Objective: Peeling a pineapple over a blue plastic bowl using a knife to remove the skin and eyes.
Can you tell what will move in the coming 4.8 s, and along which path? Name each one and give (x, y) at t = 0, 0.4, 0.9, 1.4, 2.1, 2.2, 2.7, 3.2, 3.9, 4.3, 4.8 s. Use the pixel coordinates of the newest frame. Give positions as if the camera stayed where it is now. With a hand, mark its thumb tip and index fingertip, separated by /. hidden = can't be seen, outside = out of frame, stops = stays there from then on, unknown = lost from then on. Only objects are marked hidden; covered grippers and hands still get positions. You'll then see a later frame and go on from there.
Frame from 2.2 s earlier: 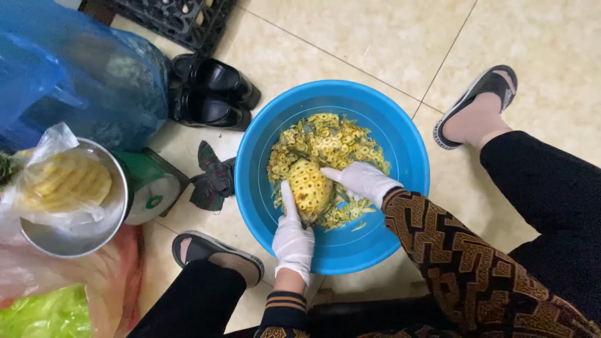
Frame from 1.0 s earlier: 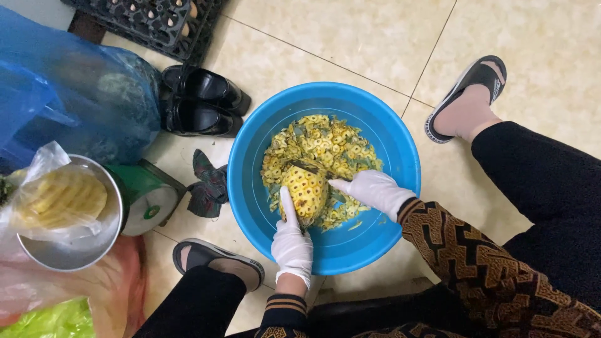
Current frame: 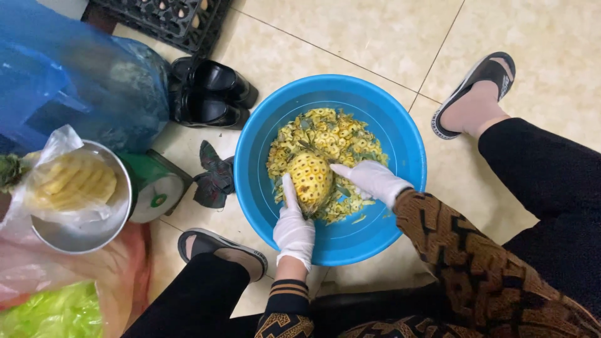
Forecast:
knife with red wooden handle: (340, 169) (364, 196) (359, 189) (345, 175) (354, 180) (351, 175) (370, 165) (427, 172) (491, 172) (541, 173) (456, 119)
left hand: (311, 222)/(280, 177) (314, 215)/(277, 182) (307, 214)/(274, 184) (306, 216)/(274, 188) (313, 210)/(279, 184) (314, 210)/(280, 184) (316, 208)/(282, 185) (316, 208)/(281, 184) (316, 209)/(285, 189) (319, 207)/(289, 188) (324, 206)/(291, 187)
right hand: (333, 165)/(358, 192) (355, 182)/(369, 230) (352, 192)/(371, 204) (332, 176)/(358, 181) (366, 197)/(345, 182) (363, 191)/(341, 177) (365, 151)/(376, 194) (427, 169)/(442, 200) (497, 169)/(516, 191) (555, 175)/(545, 175) (458, 132)/(438, 110)

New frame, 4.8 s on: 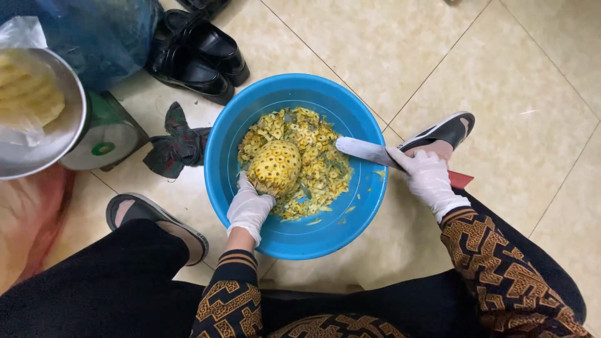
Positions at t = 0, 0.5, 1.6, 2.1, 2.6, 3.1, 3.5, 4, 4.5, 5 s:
knife with red wooden handle: (399, 161) (461, 182) (431, 180) (410, 172) (494, 142) (540, 52) (546, 53) (562, 60) (568, 59) (567, 56)
left hand: (272, 200)/(242, 173) (274, 201)/(244, 175) (279, 196)/(251, 174) (280, 194)/(250, 171) (280, 189)/(247, 167) (272, 195)/(242, 168) stops
right hand: (398, 172)/(388, 149) (459, 194)/(446, 173) (430, 185)/(415, 165) (403, 210)/(404, 153) (485, 156)/(442, 132) (551, 21)/(499, 14) (559, 28)/(495, 11) (577, 40)/(511, 10) stops

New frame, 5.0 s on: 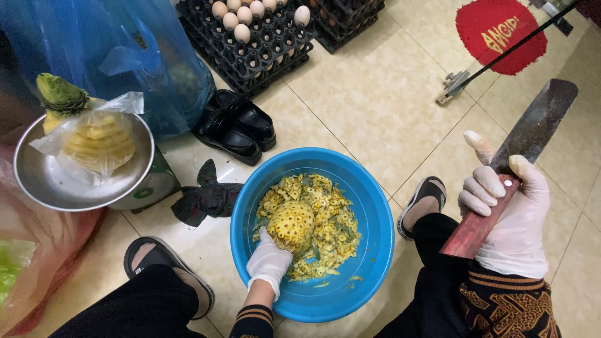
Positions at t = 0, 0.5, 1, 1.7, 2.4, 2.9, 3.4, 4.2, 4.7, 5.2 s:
partly peeled pineapple: (291, 225) (292, 225) (296, 217) (285, 215) (279, 215) (278, 219) (280, 218) (278, 223) stops
knife with red wooden handle: (511, 169) (513, 170) (517, 174) (388, 231) (324, 261) (319, 218) (324, 251) (318, 220) (318, 249) (324, 249)
left hand: (282, 255)/(259, 227) (284, 254)/(259, 228) (305, 243)/(282, 220) (293, 231)/(280, 232) (278, 247)/(245, 216) (277, 251)/(245, 216) (278, 252)/(247, 219) (275, 253)/(248, 222) stops
right hand: (516, 160)/(471, 136) (518, 163)/(472, 137) (512, 169)/(473, 146) (384, 216)/(377, 206) (304, 263)/(321, 259) (306, 212)/(315, 226) (302, 250)/(320, 254) (306, 215)/(318, 230) (299, 244)/(312, 253) (307, 246)/(320, 255)

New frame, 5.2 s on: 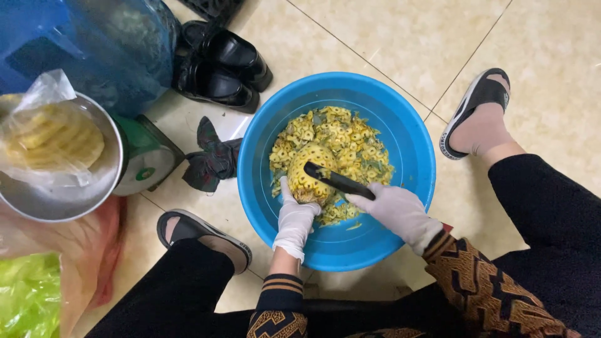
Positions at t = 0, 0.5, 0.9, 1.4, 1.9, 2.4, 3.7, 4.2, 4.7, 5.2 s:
knife with red wooden handle: (372, 195) (371, 194) (362, 187) (376, 200) (368, 192) (354, 177) (374, 195) (371, 202) (380, 204) (361, 172)
left hand: (317, 211)/(281, 179) (322, 204)/(286, 180) (321, 208)/(286, 183) (319, 211)/(286, 183) (317, 216)/(288, 185) (314, 217)/(286, 185) (318, 206)/(287, 183) (320, 206)/(288, 187) stops
right hand: (350, 198)/(369, 200) (356, 200)/(371, 215) (336, 189)/(357, 192) (352, 203)/(373, 200) (344, 193)/(366, 192) (335, 177)/(353, 183) (363, 202)/(370, 214) (357, 202)/(369, 212) (357, 209)/(378, 206) (335, 175)/(357, 179)

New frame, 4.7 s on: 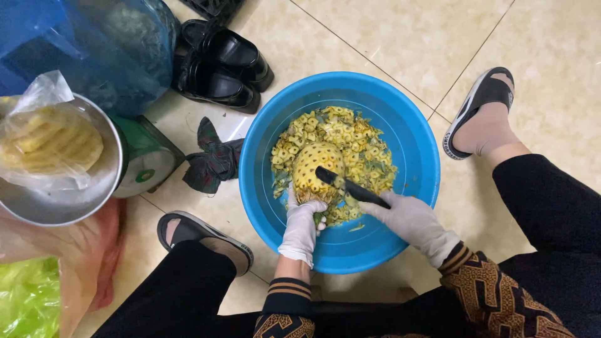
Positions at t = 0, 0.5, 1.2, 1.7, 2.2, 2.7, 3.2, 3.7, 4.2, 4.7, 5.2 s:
knife with red wooden handle: (382, 203) (363, 170) (377, 187) (372, 180) (376, 183) (362, 161) (374, 197) (374, 196) (374, 189) (366, 174) (359, 160)
left hand: (325, 204)/(293, 185) (324, 205)/(293, 188) (321, 213)/(292, 190) (318, 216)/(288, 190) (320, 216)/(290, 192) (321, 215)/(292, 191) (321, 214)/(293, 191) (323, 213)/(293, 190) (322, 215)/(293, 191) stops
right hand: (359, 208)/(380, 204) (337, 173)/(359, 177) (350, 188)/(373, 190) (356, 179)/(372, 188) (357, 185)/(371, 199) (349, 164)/(365, 182) (349, 200)/(371, 196) (349, 200)/(371, 196) (349, 191)/(371, 191) (355, 170)/(368, 190) (349, 154)/(359, 182)

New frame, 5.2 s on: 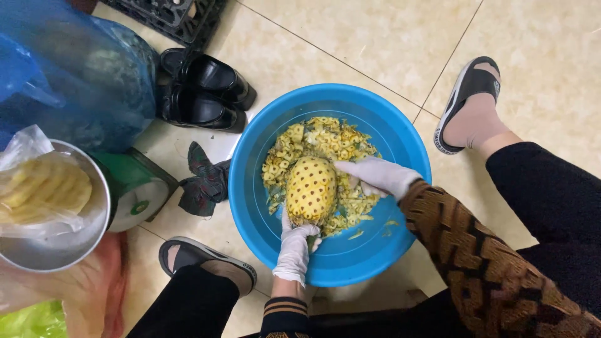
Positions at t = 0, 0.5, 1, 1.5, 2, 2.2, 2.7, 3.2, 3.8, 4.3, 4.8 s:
knife with red wooden handle: (349, 167) (379, 213) (377, 212) (372, 202) (358, 172) (373, 198) (362, 177) (360, 172) (373, 216) (378, 213) (358, 173)
left hand: (318, 228)/(287, 205) (316, 211)/(308, 209) (319, 212)/(305, 205) (320, 213)/(299, 207) (319, 217)/(299, 208) (320, 218)/(301, 210) (320, 219)/(304, 204) (322, 220)/(302, 206) (318, 207)/(315, 205) (317, 207)/(314, 209) (318, 211)/(310, 207)
right hand: (338, 162)/(353, 188) (355, 223)/(374, 215) (355, 219)/(377, 211) (353, 207)/(371, 210) (350, 169)/(360, 192) (350, 200)/(373, 198) (352, 174)/(362, 196) (335, 176)/(358, 183) (346, 220)/(368, 215) (351, 218)/(373, 210) (341, 179)/(363, 193)

